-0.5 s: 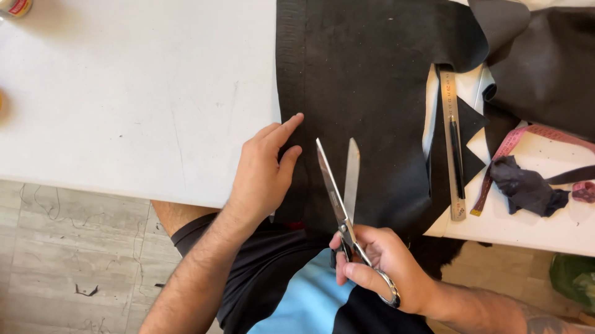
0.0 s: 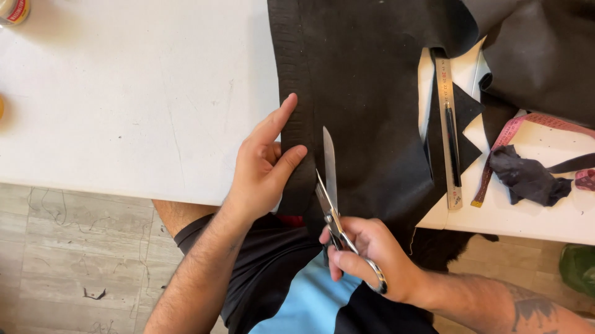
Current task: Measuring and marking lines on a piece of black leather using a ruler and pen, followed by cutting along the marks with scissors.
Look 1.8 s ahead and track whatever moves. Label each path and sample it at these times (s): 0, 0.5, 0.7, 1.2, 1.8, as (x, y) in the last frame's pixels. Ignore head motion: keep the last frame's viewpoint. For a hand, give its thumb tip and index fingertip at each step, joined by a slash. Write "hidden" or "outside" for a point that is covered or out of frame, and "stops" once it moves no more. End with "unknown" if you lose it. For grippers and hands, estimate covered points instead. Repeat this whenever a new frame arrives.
large metal scissors: (333, 219) (326, 201) stops
large black leather sheet: (367, 88) (358, 96) (356, 102) (356, 109) (355, 109)
left hand: (301, 150)/(292, 99) (301, 163)/(279, 108) (301, 165)/(274, 111) stops
right hand: (331, 254)/(324, 248) (322, 232)/(312, 221) (322, 235)/(313, 220) (318, 233)/(313, 219) (322, 229)/(317, 224)

